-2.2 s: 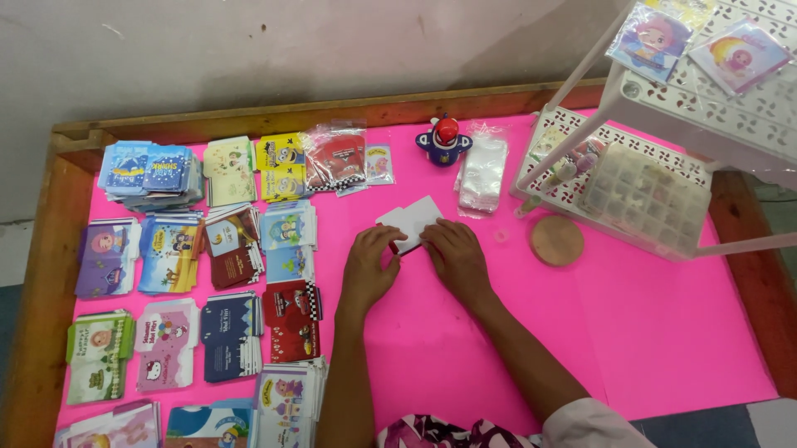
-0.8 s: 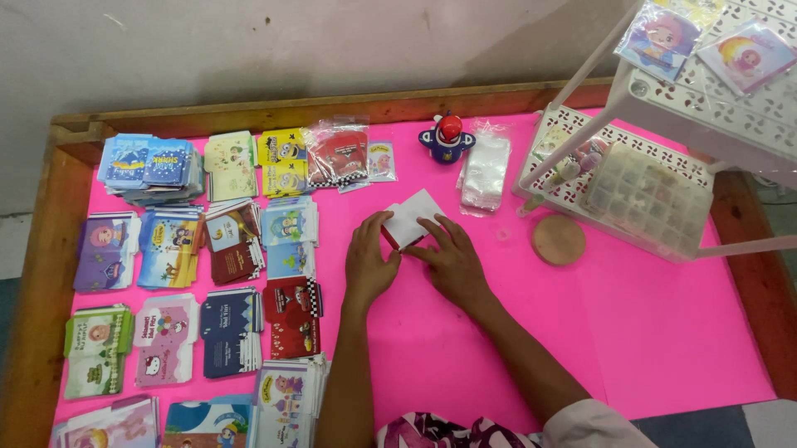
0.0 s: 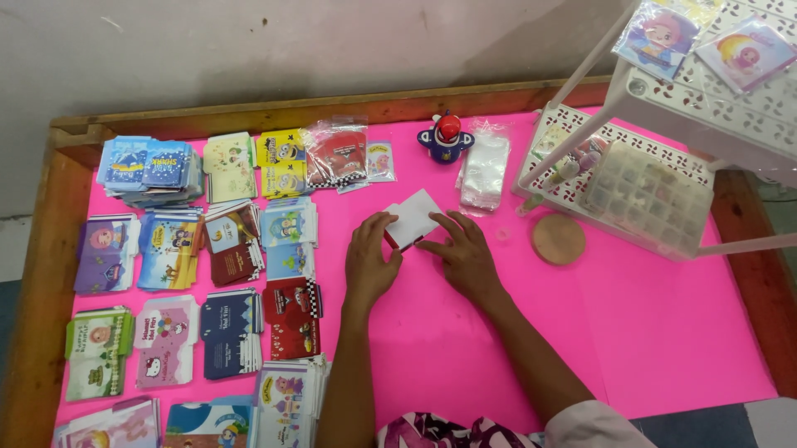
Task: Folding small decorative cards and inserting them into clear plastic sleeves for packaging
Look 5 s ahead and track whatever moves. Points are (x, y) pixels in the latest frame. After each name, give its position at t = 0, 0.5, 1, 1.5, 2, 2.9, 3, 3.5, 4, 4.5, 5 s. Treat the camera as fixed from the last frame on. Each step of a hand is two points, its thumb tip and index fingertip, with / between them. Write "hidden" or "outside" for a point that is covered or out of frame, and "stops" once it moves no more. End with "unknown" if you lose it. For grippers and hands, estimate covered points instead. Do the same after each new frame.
left hand: (396, 255)/(397, 220) (397, 254)/(410, 246) (398, 254)/(405, 229) (418, 248)/(418, 240) (427, 247)/(430, 231) (423, 246)/(429, 228) (423, 245)/(430, 228) (425, 246)/(430, 230) (426, 252)/(429, 241) (402, 256)/(393, 213) (402, 262)/(391, 213)
right hand: (444, 239)/(419, 243) (449, 238)/(425, 237) (451, 238)/(424, 237) (439, 242)/(432, 224) (436, 251)/(432, 228) (438, 250)/(440, 245) (436, 252)/(443, 248) (436, 253)/(444, 253) (439, 238)/(434, 220) (430, 229)/(425, 204) (432, 233)/(423, 198)

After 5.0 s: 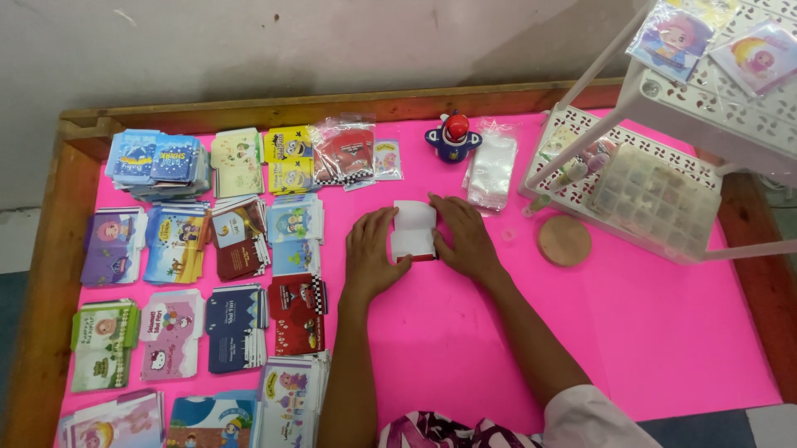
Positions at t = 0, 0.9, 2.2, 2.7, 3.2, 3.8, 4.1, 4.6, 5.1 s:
red racing-car card with white back: (415, 230) (417, 246) (412, 209) (415, 214) (418, 230) (410, 255) (396, 246) (404, 208) (393, 210)
left hand: (407, 260)/(397, 211) (405, 259)/(411, 233) (406, 225)/(408, 224) (400, 226)/(399, 222) (407, 231)/(400, 221) (406, 229)/(404, 235) (385, 222)/(385, 227) (396, 216)/(378, 211) (389, 218)/(391, 218)
right hand: (438, 231)/(429, 196) (440, 239)/(439, 193) (423, 224)/(431, 217) (427, 226)/(430, 222) (428, 223)/(429, 223) (412, 243)/(413, 244) (417, 247)/(418, 248) (431, 223)/(430, 224) (420, 225)/(426, 207)

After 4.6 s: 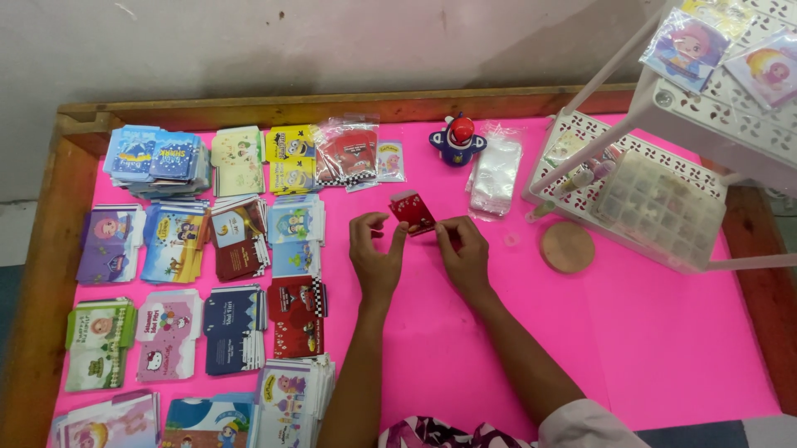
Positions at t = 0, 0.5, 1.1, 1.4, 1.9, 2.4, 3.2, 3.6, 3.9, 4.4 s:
red racing-car card with white back: (412, 213) (401, 215) (414, 227) (420, 231) (426, 238) (422, 222) (423, 248) (420, 243) (420, 243) (420, 226)
left hand: (404, 221)/(385, 216) (397, 222)/(398, 222) (407, 226)/(405, 226) (405, 221)/(400, 217) (408, 225)/(407, 222) (415, 229)/(413, 233) (415, 230)/(410, 237) (411, 226)/(405, 235) (412, 230)/(411, 233) (410, 225)/(392, 205)
right hand: (439, 228)/(438, 229) (428, 230)/(436, 212) (426, 234)/(428, 222) (430, 230)/(430, 229) (436, 230)/(434, 228) (436, 230)/(433, 224) (427, 241)/(425, 237) (434, 232)/(430, 233) (439, 229)/(434, 229) (439, 225)/(438, 229)

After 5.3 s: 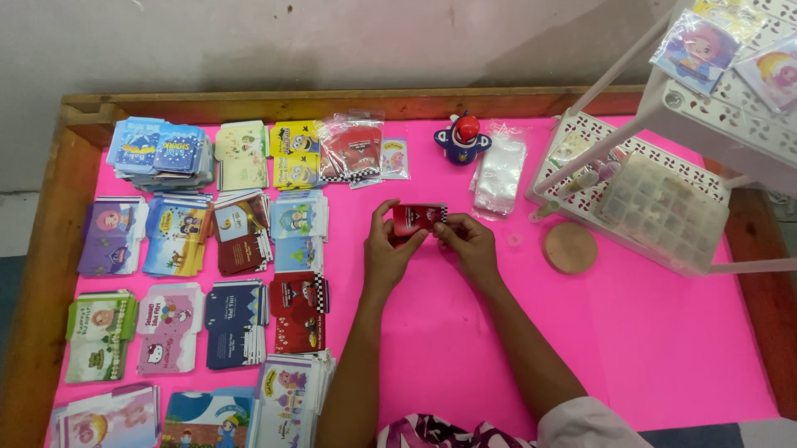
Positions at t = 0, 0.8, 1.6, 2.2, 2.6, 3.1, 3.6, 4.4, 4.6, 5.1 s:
red racing-car card with white back: (420, 220) (410, 231) (418, 247) (421, 237) (422, 222) (410, 226) (416, 211) (413, 245) stops
left hand: (424, 234)/(396, 203) (408, 223)/(404, 220) (416, 234)/(415, 237) (402, 219)/(399, 228) (421, 230)/(411, 234) (393, 215)/(394, 220) (405, 221)/(399, 229) (408, 232)/(396, 214) (411, 235)/(402, 218) (407, 230)/(391, 220)
right hand: (436, 228)/(438, 223) (427, 238)/(429, 235) (432, 232)/(430, 233) (437, 225)/(436, 227) (442, 219)/(440, 216) (424, 237)/(426, 234) (430, 228)/(431, 222) (424, 236)/(422, 236) (426, 236)/(425, 237) (427, 233)/(429, 234)

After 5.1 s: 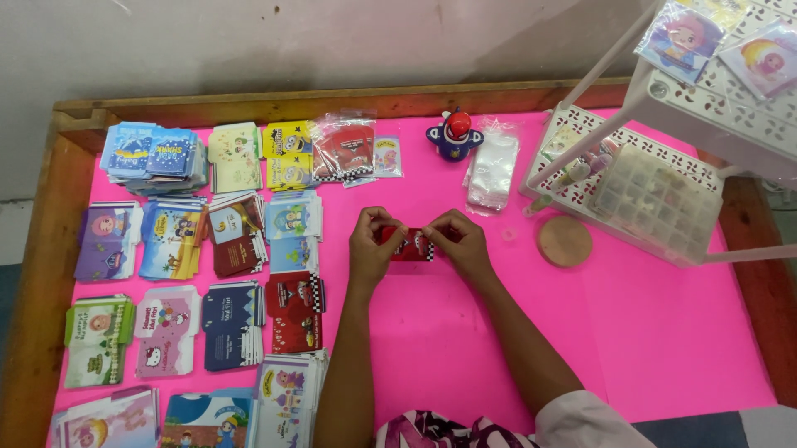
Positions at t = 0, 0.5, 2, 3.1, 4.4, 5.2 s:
red racing-car card with white back: (408, 244) (394, 229) (385, 219) (423, 231) stops
single clear plastic sleeve: hidden hidden (420, 235) (373, 219) (375, 217) (382, 223)
left hand: (405, 229)/(389, 219) (386, 217)/(376, 209) (370, 214)/(366, 207) (373, 215)/(366, 210) (389, 217)/(341, 203) (391, 217)/(351, 202)
right hand: (426, 232)/(427, 233) (476, 202)/(482, 185) (429, 248)/(414, 240) (432, 234)/(431, 229) (432, 230)/(433, 222) (436, 227)/(442, 215)

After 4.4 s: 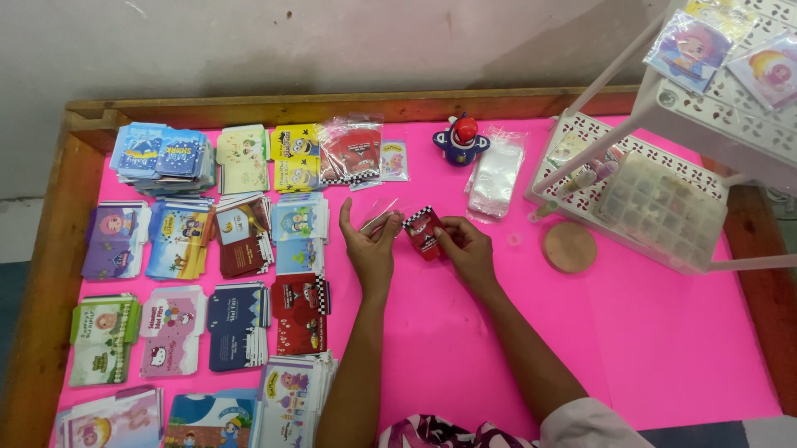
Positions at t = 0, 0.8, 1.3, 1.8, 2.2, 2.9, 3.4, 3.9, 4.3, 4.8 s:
red racing-car card with white back: (426, 233) (431, 228) (421, 236) (423, 237) (417, 233) (411, 220) stops
single clear plastic sleeve: (380, 218) (387, 223) (387, 223) (394, 218) (396, 215) (403, 220) hidden hidden hidden hidden
left hand: (394, 218)/(346, 203) (396, 217)/(356, 202) (402, 220)/(360, 200) (408, 223)/(365, 198) (409, 224)/(366, 197) (407, 226)/(343, 207) (417, 226)/(411, 222) (411, 224)/(405, 221) stops
right hand: (436, 231)/(438, 223) (440, 229)/(447, 217) (430, 237)/(434, 223) (432, 237)/(434, 222) (432, 237)/(437, 218) (434, 232)/(444, 213) (435, 230)/(444, 214) (456, 222)/(472, 202) (467, 215)/(493, 193) (464, 215)/(500, 194)

